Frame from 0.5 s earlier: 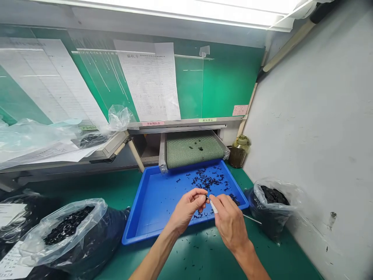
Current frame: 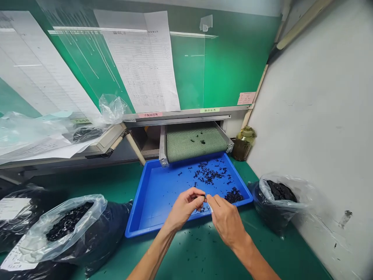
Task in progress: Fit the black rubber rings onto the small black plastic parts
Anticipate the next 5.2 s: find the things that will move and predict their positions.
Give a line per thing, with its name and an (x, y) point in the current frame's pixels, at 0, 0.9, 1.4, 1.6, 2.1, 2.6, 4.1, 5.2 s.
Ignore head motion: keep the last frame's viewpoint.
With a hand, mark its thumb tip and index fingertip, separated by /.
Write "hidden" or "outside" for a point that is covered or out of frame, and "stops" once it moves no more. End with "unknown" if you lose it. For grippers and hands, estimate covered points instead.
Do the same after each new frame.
small black plastic part: hidden (204, 143) (203, 158) (206, 182) (207, 202) (206, 203) hidden hidden
small black plastic part: hidden hidden hidden hidden hidden hidden (207, 148) (216, 213)
left hand: (205, 198)/(205, 196) (206, 145)/(207, 143) (210, 158)/(208, 158) (214, 185)/(213, 182) (210, 206)/(210, 201) (206, 203)/(206, 201) (208, 144)/(207, 149) (213, 212)/(216, 211)
right hand: (216, 204)/(206, 198) (219, 214)/(208, 203) (226, 204)/(216, 195) (228, 196)/(220, 189) (228, 211)/(214, 201) (220, 210)/(208, 200) unknown

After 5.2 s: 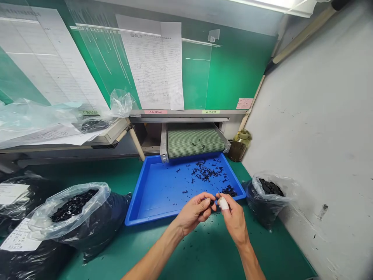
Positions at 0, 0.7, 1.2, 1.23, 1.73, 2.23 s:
small black plastic part: (213, 202) (208, 202) (203, 205) (204, 205) (202, 197) (190, 205)
left hand: (211, 199)/(214, 200) (206, 197)/(206, 201) (202, 199)/(201, 200) (202, 199)/(201, 201) (201, 195)/(202, 195) (188, 202)/(193, 203)
right hand: (222, 200)/(215, 196) (220, 212)/(209, 203) (210, 207)/(203, 207) (209, 207)/(203, 207) (212, 224)/(206, 225) (211, 229)/(206, 227)

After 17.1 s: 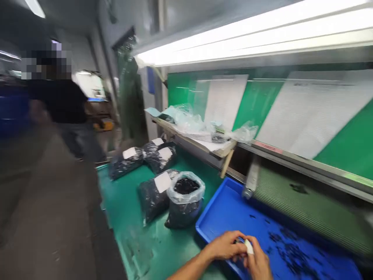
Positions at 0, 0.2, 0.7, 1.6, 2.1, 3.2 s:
left hand: (248, 252)/(250, 247) (245, 236)/(248, 240) (245, 230)/(245, 234) unknown

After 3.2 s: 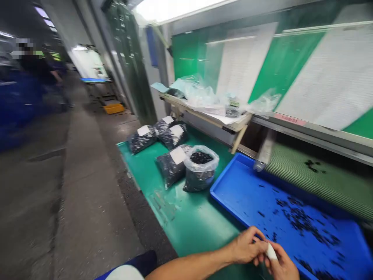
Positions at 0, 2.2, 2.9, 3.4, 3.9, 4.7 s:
small black plastic part: hidden (329, 172) (339, 252) (330, 250) (315, 234) hidden
left hand: (265, 245)/(265, 239) (335, 179)/(334, 178) (345, 256)/(339, 248) (335, 255)/(330, 247) (317, 234)/(312, 230) (277, 207)/(275, 203)
right hand: (263, 243)/(260, 243) outside/(316, 260) outside/(341, 260) outside/(333, 254) (326, 249)/(311, 241) (338, 181)/(329, 174)

